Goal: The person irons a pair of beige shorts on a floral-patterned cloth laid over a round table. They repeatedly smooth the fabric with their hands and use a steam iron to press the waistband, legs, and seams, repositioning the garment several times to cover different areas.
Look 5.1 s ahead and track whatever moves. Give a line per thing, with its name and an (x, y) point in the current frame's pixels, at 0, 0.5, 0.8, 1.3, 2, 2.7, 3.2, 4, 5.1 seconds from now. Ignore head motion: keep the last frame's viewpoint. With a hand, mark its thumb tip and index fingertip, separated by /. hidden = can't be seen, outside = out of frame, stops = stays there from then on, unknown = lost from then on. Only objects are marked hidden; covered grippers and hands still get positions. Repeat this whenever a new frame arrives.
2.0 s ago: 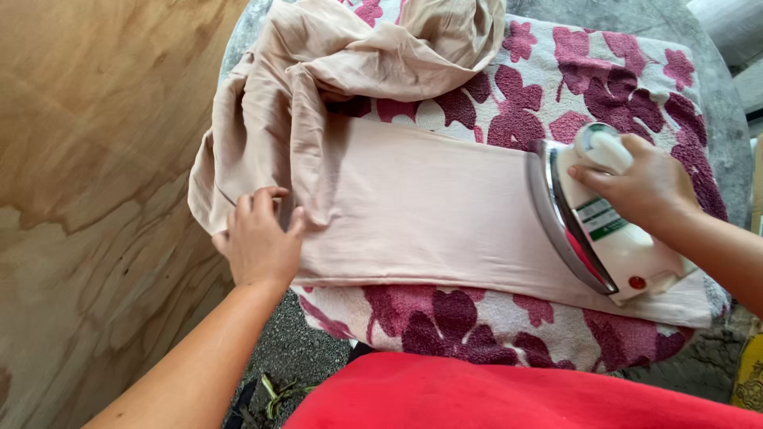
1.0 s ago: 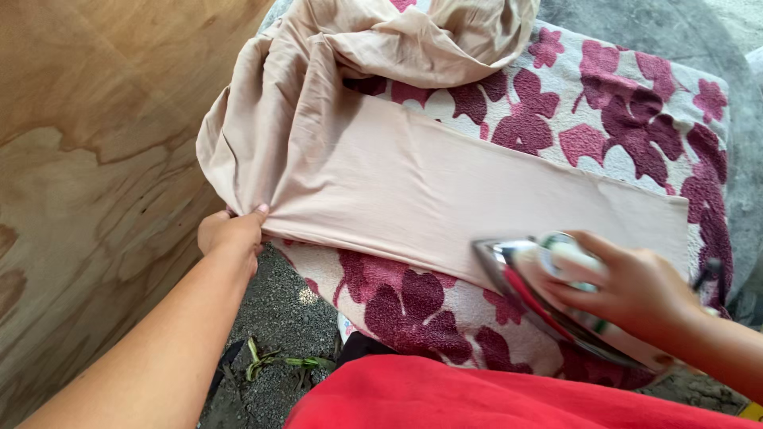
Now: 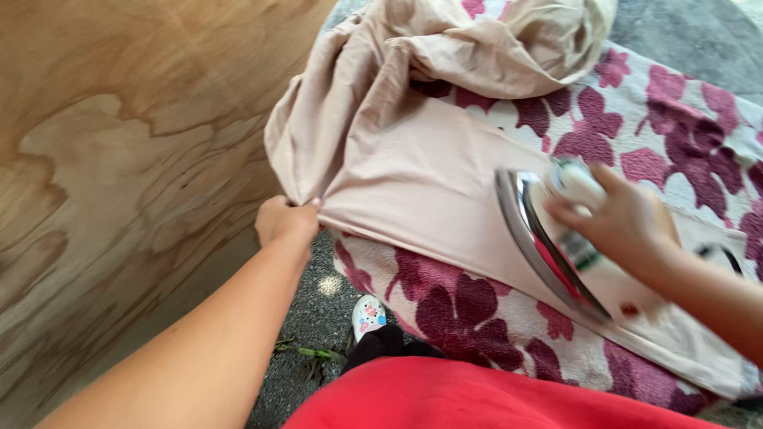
white clothes iron: (578, 244) (592, 192) outside outside outside stops
beige pants: (411, 143) (427, 143) (428, 150) (430, 153) (483, 175) (506, 156) (490, 172) (504, 195) (524, 171)
left hand: (320, 202)/(305, 207) (318, 208)/(303, 212) (302, 204)/(294, 215) (328, 196)/(316, 204) (409, 231)/(396, 246) (323, 155)/(314, 158) (305, 183)/(257, 176) (415, 104)/(420, 90) (379, 188)/(319, 188)
right hand: (548, 203)/(596, 161) (532, 152)/(565, 128) (722, 225)/outside (743, 87)/outside (669, 257)/(697, 223) (624, 340)/(625, 301) (639, 322)/(644, 300) (745, 263)/(762, 235) (659, 268)/(636, 240)

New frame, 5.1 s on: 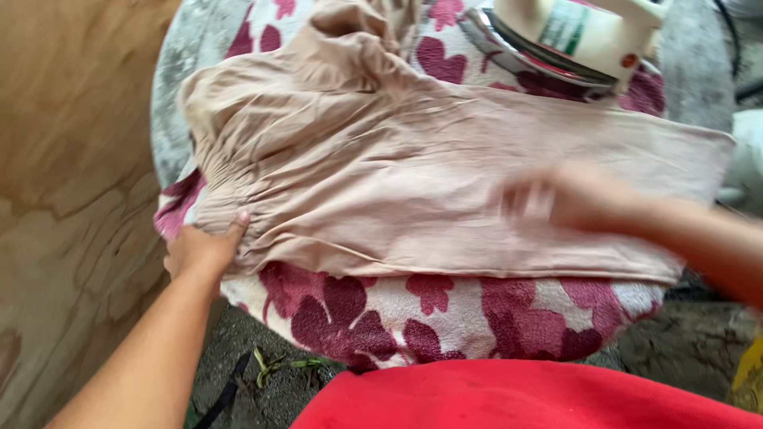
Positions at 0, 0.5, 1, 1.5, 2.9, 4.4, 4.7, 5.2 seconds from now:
white clothes iron: (565, 32) (574, 71) (425, 262) (465, 263) (226, 299) (493, 298) (419, 263) (232, 245)
beige pants: (399, 155) (397, 166) (374, 158) (366, 155) (380, 150) (372, 165) (356, 158) (351, 137)
left hand: (249, 222)/(196, 239) (237, 233)/(227, 239) (231, 222)/(231, 233) (217, 233)/(225, 237) (227, 226)/(225, 228) (182, 147)/(183, 152) (199, 164)/(183, 167) (223, 244)/(202, 256)
right hand: (517, 225)/(496, 200) (539, 77)/(563, 39) (425, 244)/(437, 186) (479, 249)/(500, 193) (245, 283)/(288, 238) (499, 273)/(552, 218) (439, 256)/(475, 196) (247, 233)/(279, 188)

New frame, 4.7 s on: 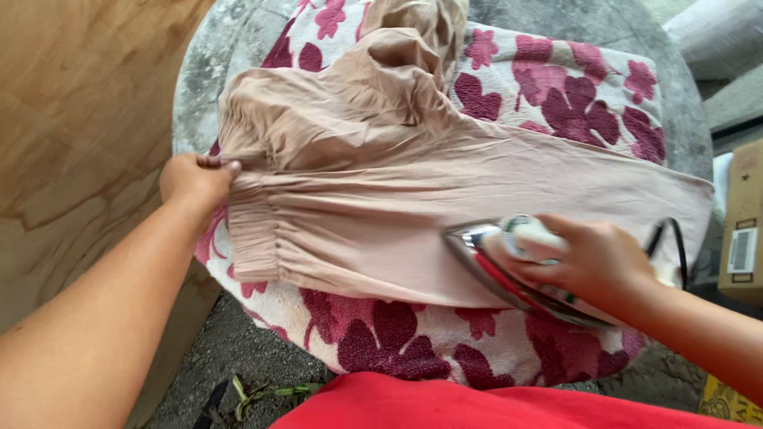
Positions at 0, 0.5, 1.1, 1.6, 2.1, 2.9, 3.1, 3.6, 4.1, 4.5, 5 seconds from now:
white clothes iron: (548, 269) (381, 238) (393, 253) (408, 254) (598, 293) (630, 293) (681, 289) (486, 261) (564, 217) (413, 216) (549, 217)
beige pants: (423, 173) (422, 153) (430, 158) (433, 163) (431, 177) (424, 180) (431, 179) (422, 181) (411, 189) (386, 144) (404, 181)
left hand: (244, 168)/(224, 171) (264, 252)/(234, 265) (274, 252)/(257, 259) (281, 254)/(254, 251) (266, 245)/(243, 254) (261, 255)/(244, 267) (254, 252)/(236, 264) (247, 199)/(238, 210) (225, 184)/(212, 189) (246, 207)/(228, 201) (244, 200)/(221, 193)
right hand: (511, 268)/(539, 215) (332, 238)/(357, 196) (348, 259)/(366, 215) (361, 258)/(376, 215) (562, 283)/(584, 238) (597, 279)/(633, 254) (633, 281)/(665, 258) (440, 258)/(460, 217) (539, 204)/(557, 161) (369, 212)/(381, 167) (547, 198)/(517, 200)

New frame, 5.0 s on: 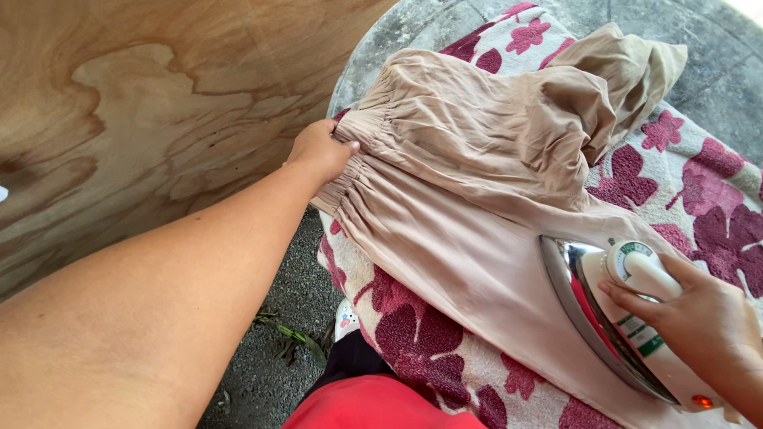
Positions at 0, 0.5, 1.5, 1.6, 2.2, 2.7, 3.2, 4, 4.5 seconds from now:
white clothes iron: (632, 324) (451, 216) (675, 382) (670, 368) (621, 242) (637, 260) (648, 288) (493, 211) (604, 257)
beige pants: (519, 209) (521, 174) (510, 219) (496, 216) (508, 227) (516, 222) (510, 208) (511, 204) (501, 201)
left hand: (360, 144)/(343, 127) (361, 153)/(341, 134) (459, 126)/(460, 87) (460, 91)/(459, 87) (438, 121)/(421, 83) (387, 163)/(351, 145) (356, 137)/(358, 156) (354, 135)/(350, 142) (349, 133)/(353, 148)
right hand: (642, 306)/(607, 289) (408, 189)/(439, 161) (650, 347)/(703, 337) (645, 335)/(703, 316) (590, 197)/(646, 194) (616, 195)/(666, 198) (612, 256)/(652, 236) (451, 190)/(486, 156) (575, 230)/(623, 205)

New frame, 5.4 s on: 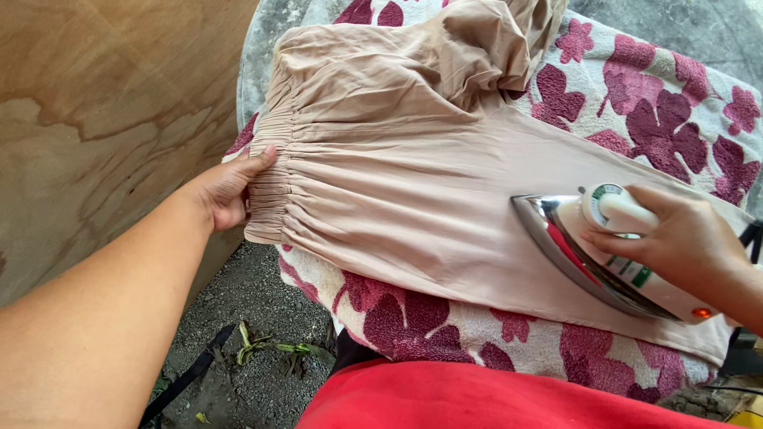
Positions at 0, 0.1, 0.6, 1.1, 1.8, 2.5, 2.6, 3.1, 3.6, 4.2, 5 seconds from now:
white clothes iron: (618, 254) (570, 239) (458, 190) (548, 222) outside outside (729, 84) stops
beige pants: (459, 155) (453, 153) (460, 131) (444, 149) (455, 158) (477, 182) (465, 190) (437, 180) (461, 222) (430, 249) (445, 183)
left hand: (275, 145)/(294, 158) (277, 145)/(295, 157) (286, 149)/(291, 160) (279, 144)/(285, 151) (280, 156)/(237, 160) (270, 238)/(219, 197) (255, 260)/(205, 218) (353, 59)/(330, 19) (398, 172)/(427, 156) (351, 238)/(375, 212) (435, 49)/outside
right hand: (585, 241)/(613, 207) (547, 229)/(583, 180) (425, 175)/(455, 138) (497, 197)/(550, 147) (760, 242)/outside (705, 104)/(736, 108) (721, 123)/outside (609, 337)/(604, 323) (590, 231)/(597, 234) (510, 87)/(533, 70) (640, 232)/(676, 181)

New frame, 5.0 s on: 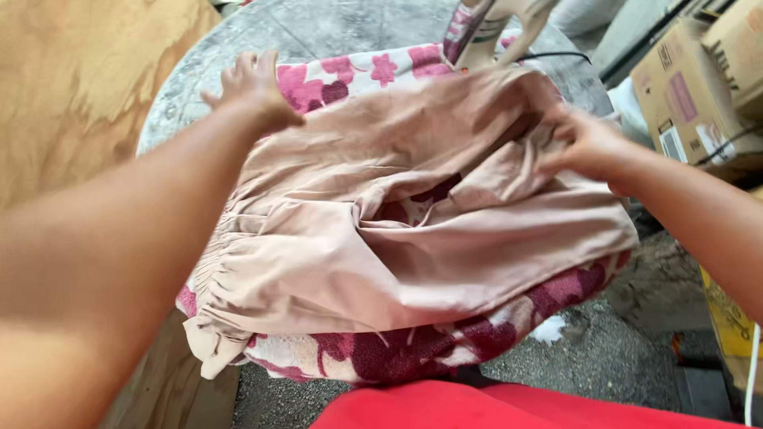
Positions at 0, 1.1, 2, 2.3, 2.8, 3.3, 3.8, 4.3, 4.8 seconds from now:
beige pants: (376, 214) (392, 213) (394, 223) (400, 237) (395, 244) (402, 201) (399, 196) (389, 210) (389, 212)
left hand: (304, 124)/(264, 53) (223, 263)/(187, 239) (247, 266)/(218, 244) (239, 218)/(218, 211) (252, 237)/(258, 222) (219, 93)/(219, 87) (245, 270)/(232, 280) (245, 242)/(211, 227) (441, 269)/(435, 213)
right hand: (534, 167)/(537, 114) (588, 223)/(600, 205) (482, 305)/(485, 311) (550, 149)/(552, 163) (587, 169)/(605, 158) (595, 63)/(595, 58) (462, 229)/(467, 243) (446, 236)/(460, 251) (524, 162)/(511, 185)

